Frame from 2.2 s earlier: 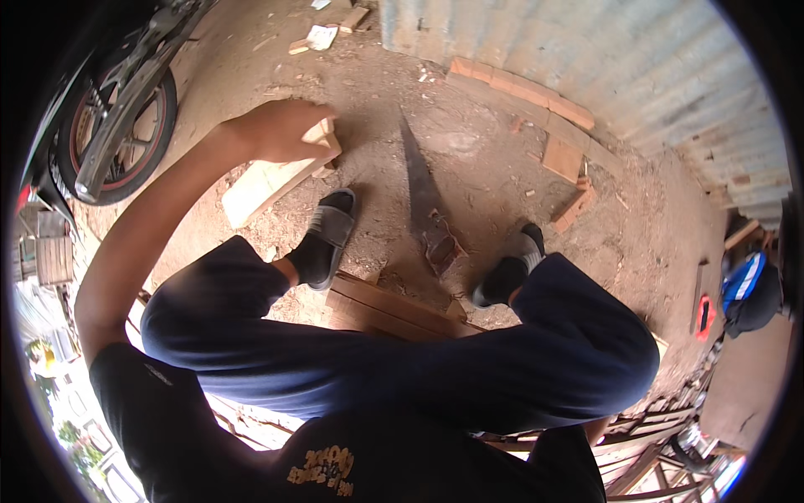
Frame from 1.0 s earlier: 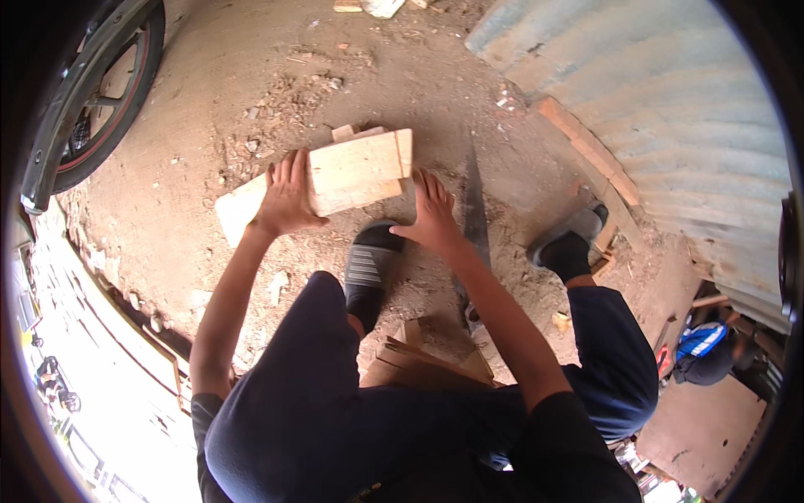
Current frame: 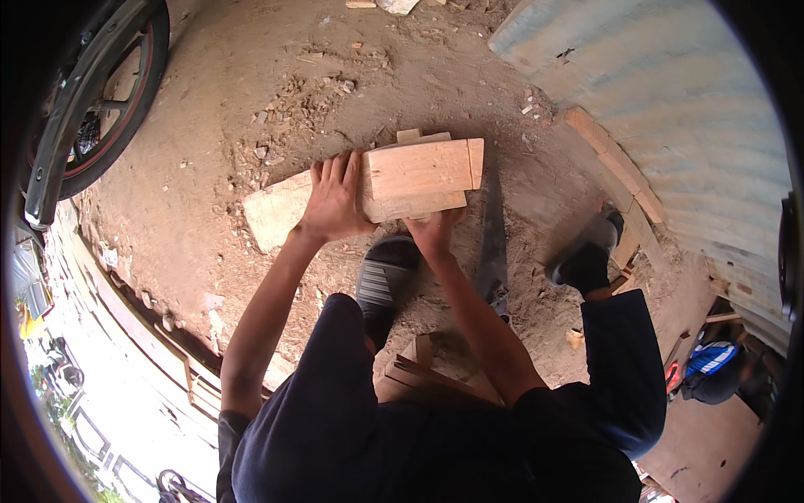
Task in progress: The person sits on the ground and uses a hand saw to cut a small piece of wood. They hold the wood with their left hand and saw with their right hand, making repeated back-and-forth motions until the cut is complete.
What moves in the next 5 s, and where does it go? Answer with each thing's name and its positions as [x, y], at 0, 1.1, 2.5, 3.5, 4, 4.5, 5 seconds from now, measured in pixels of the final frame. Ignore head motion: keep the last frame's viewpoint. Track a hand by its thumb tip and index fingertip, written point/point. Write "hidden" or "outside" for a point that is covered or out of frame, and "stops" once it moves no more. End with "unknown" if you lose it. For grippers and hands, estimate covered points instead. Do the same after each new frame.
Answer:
hand saw: [494, 245] [494, 245] [494, 245] [506, 279] [541, 311] [511, 324] [505, 328]
small marked wood piece: [421, 170] [497, 244] hidden [441, 153] stops
small wooden support block: [410, 137] [421, 208] stops
left hand: [367, 224]/[353, 150] [496, 232]/[467, 159] unknown
right hand: [397, 210]/[429, 183] [507, 275]/[507, 273] [580, 373]/[583, 351] [501, 325]/[504, 325] [530, 367]/[532, 369] [497, 379]/[504, 381] [480, 387]/[488, 392]

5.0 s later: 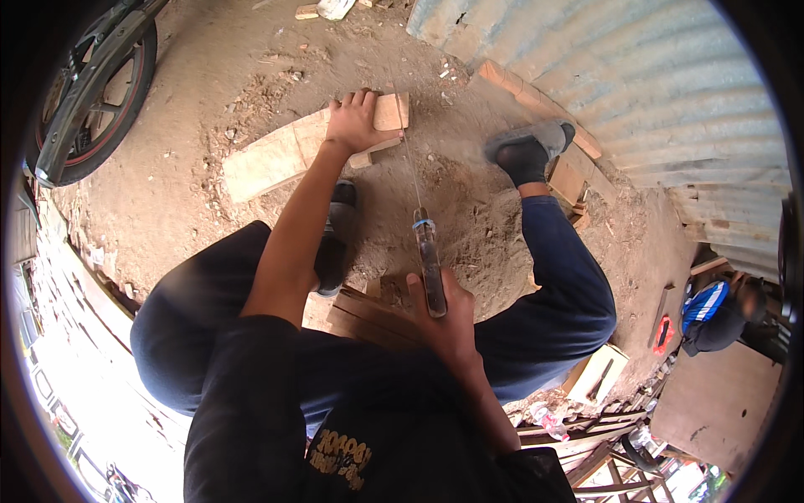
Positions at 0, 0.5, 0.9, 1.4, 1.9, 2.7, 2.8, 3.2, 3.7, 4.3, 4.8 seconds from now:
hand saw: [421, 207] [428, 227] [436, 239] [435, 219] [433, 205] [431, 209] [440, 236] [447, 242] [434, 215] stops
left hand: [400, 137]/[372, 95] [399, 136]/[371, 97] [396, 133]/[371, 96] [393, 132]/[370, 97] [386, 118]/[368, 95] [369, 94]/[358, 100] [369, 93]/[358, 100] [369, 91]/[359, 97] [369, 91]/[360, 99] [365, 90]/[356, 96] [380, 131]/[366, 91]
right hand: [414, 282]/[426, 291] [429, 296]/[437, 304] [432, 306]/[442, 310] [436, 292]/[446, 308] [433, 271]/[441, 284] [432, 295]/[440, 298] [438, 310]/[446, 314] [445, 312]/[451, 321] [439, 296]/[443, 304] [438, 288]/[448, 306] [440, 288]/[449, 306]

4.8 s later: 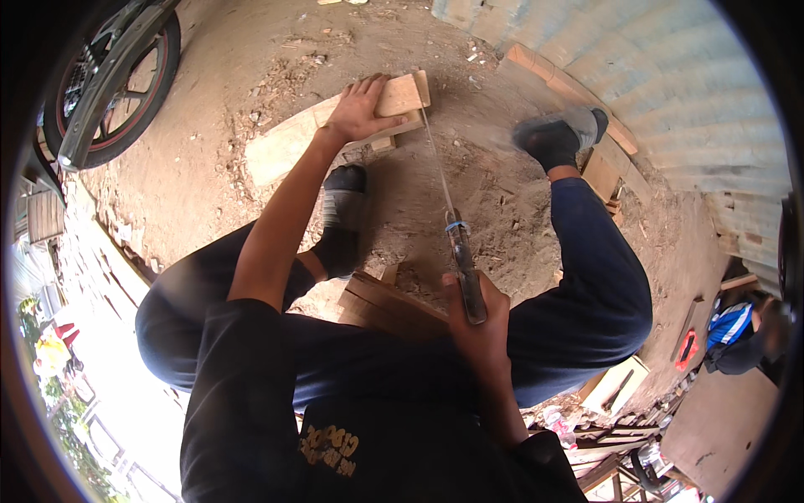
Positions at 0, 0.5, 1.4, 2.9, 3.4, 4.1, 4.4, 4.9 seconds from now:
hand saw: [448, 204] [433, 208] [446, 199] [445, 187] [455, 222] [456, 232] [447, 204] [449, 217]
left hand: [398, 113]/[383, 73] [386, 87]/[370, 79] [382, 78]/[377, 82] [385, 77]/[374, 79] stops
right hand: [445, 279]/[455, 299] [428, 282]/[440, 296] [452, 278]/[459, 293] [447, 274]/[455, 290] [456, 286]/[463, 300] [455, 294]/[462, 308] [449, 278]/[457, 295] [449, 289]/[456, 304]

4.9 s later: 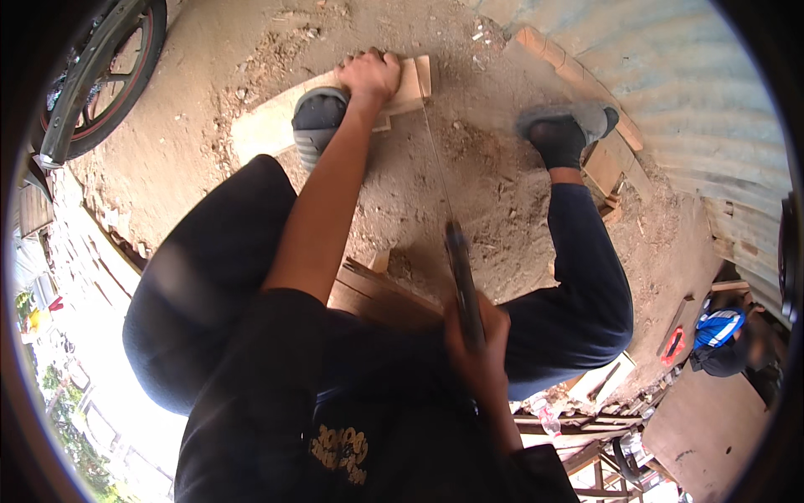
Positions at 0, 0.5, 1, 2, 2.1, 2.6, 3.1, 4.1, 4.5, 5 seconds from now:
hand saw: [450, 216] [447, 184] [448, 228] [453, 233] [454, 234] [447, 209] [447, 264] [451, 252] [456, 247] [457, 248]
right hand: [447, 292]/[453, 308] [445, 269]/[450, 282] [444, 302]/[453, 319] [449, 303]/[457, 318] [449, 307]/[456, 321] [446, 292]/[453, 307] [439, 340]/[446, 350] [442, 342]/[449, 353] [454, 332]/[459, 347] [451, 329]/[456, 341]

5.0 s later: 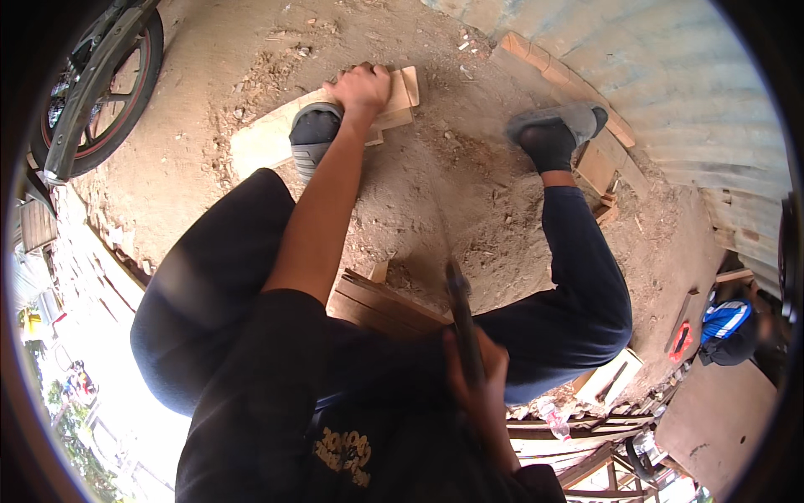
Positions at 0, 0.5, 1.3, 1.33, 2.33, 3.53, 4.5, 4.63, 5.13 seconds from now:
hand saw: [448, 251] [444, 257] [438, 233] [437, 225] [423, 226] [434, 225] [419, 219] [444, 219] [434, 219]
small marked wood piece: [384, 92] [390, 89] [395, 99] [396, 98] [394, 95] [364, 101] [310, 90] [310, 90] [355, 98]
small wooden support block: [374, 137] [374, 137] [374, 137] [374, 137] [374, 137] [374, 137] [354, 153] [383, 148] [373, 151]
left hand: [372, 67]/[360, 74] [371, 68]/[359, 73] [369, 71]/[361, 76] [370, 71]/[362, 75] [376, 71]/[363, 74] [390, 65]/[377, 72] [352, 88]/[350, 88] [373, 85]/[362, 88] [359, 92]/[339, 91]
right hand: [447, 332]/[452, 344] [442, 338]/[450, 347] [443, 334]/[448, 344] [440, 323]/[444, 333] [424, 312]/[432, 323] [427, 297]/[433, 305] [433, 299]/[441, 313] [442, 300]/[449, 316] [433, 299]/[440, 310]

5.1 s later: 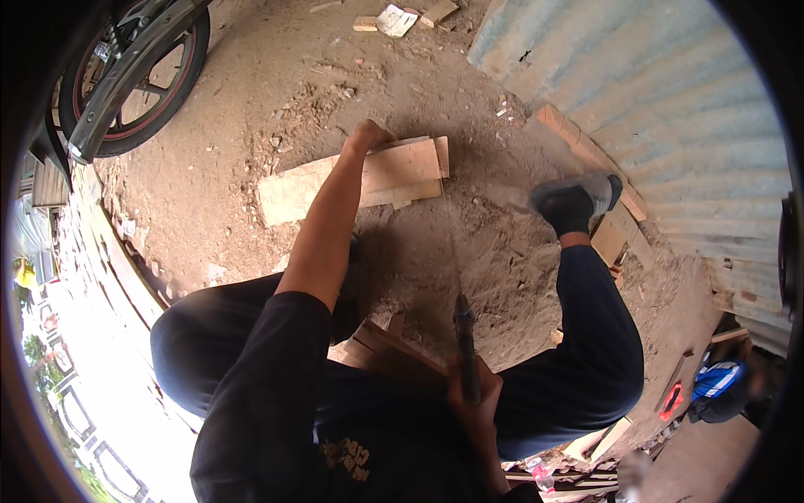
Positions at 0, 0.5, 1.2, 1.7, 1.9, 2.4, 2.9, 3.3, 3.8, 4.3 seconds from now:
hand saw: [460, 287] [455, 291] [454, 280] [455, 280] [456, 280] [454, 284] [446, 284] stops
small marked wood piece: [404, 163] [399, 165] [397, 159] [397, 159] [397, 159] [397, 159] [395, 153] [386, 156] [388, 159] [393, 159]
long wooden plank: [344, 185] [344, 185] [344, 185] [344, 185] [344, 185] [344, 185] [337, 188] [334, 203] stops
left hand: [394, 142]/[374, 136] [395, 148]/[378, 147] [394, 211]/[371, 212] [413, 217]/[394, 214] [411, 219]/[395, 215] [356, 213]/[338, 164] [354, 208]/[347, 143] [355, 224]/[340, 157] [377, 218]/[343, 149] [400, 184]/[380, 134]
right hand: [451, 360]/[455, 370] [448, 365]/[456, 381] [452, 351]/[458, 365] [453, 350]/[458, 365] [451, 348]/[458, 365] [449, 351]/[453, 368] [441, 346]/[448, 363] [434, 344]/[445, 357] [428, 341]/[439, 351] [435, 349]/[443, 359]

